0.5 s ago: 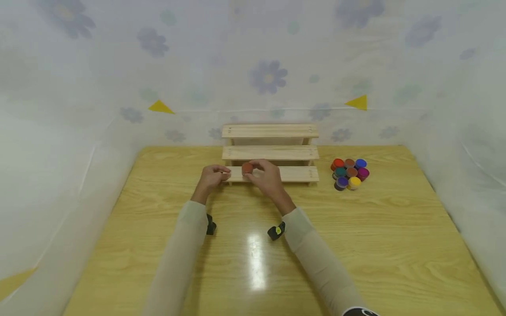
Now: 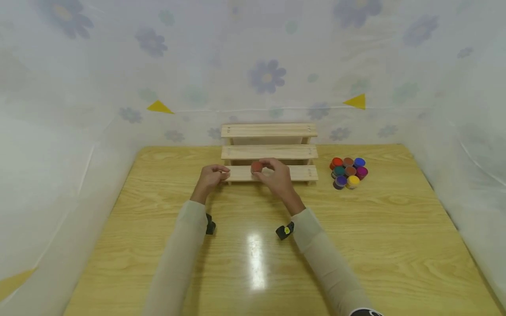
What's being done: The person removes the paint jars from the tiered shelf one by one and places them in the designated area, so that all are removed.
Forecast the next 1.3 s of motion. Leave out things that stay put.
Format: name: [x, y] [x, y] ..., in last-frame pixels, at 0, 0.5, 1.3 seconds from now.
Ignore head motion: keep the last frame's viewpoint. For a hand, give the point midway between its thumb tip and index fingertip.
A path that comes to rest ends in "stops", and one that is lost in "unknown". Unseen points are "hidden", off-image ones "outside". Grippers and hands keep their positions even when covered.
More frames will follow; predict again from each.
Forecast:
paint jar with reddish-brown lid: [257, 167] [271, 166] [294, 165]
right hand: [258, 168] [273, 166] [294, 166]

